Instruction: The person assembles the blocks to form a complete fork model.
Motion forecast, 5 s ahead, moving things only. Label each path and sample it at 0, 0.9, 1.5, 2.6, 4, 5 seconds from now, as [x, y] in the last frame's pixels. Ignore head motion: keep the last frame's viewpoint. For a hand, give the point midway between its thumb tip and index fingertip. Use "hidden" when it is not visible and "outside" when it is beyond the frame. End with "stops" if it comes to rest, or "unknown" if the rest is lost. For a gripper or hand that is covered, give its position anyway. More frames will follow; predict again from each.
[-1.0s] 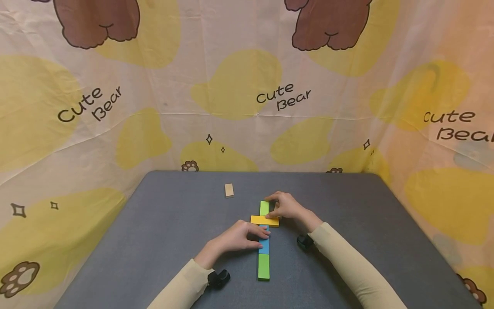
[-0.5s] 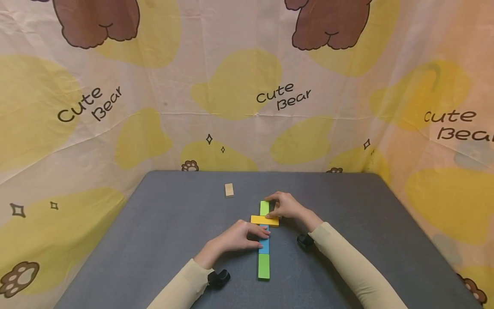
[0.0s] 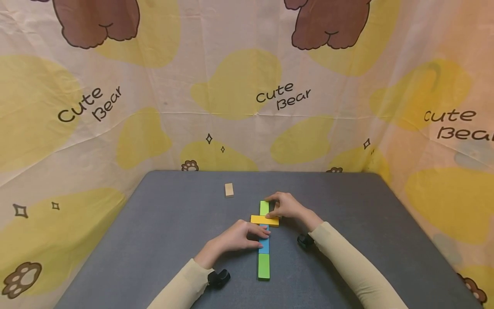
right hand: [262, 210] [262, 210] [262, 206] [272, 211] [273, 216] [273, 216]

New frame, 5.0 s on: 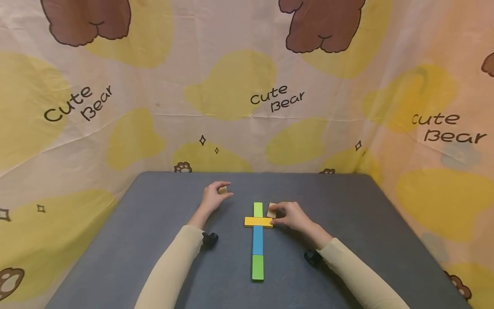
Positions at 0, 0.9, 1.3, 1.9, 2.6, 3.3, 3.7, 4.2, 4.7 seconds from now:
small plain wooden block: [222, 190] [223, 191] [223, 191] [224, 193] [232, 197] [241, 203] [244, 205] stops
left hand: [228, 189] [221, 190] [221, 191] [222, 194] [230, 198] [239, 205] [242, 207] stops

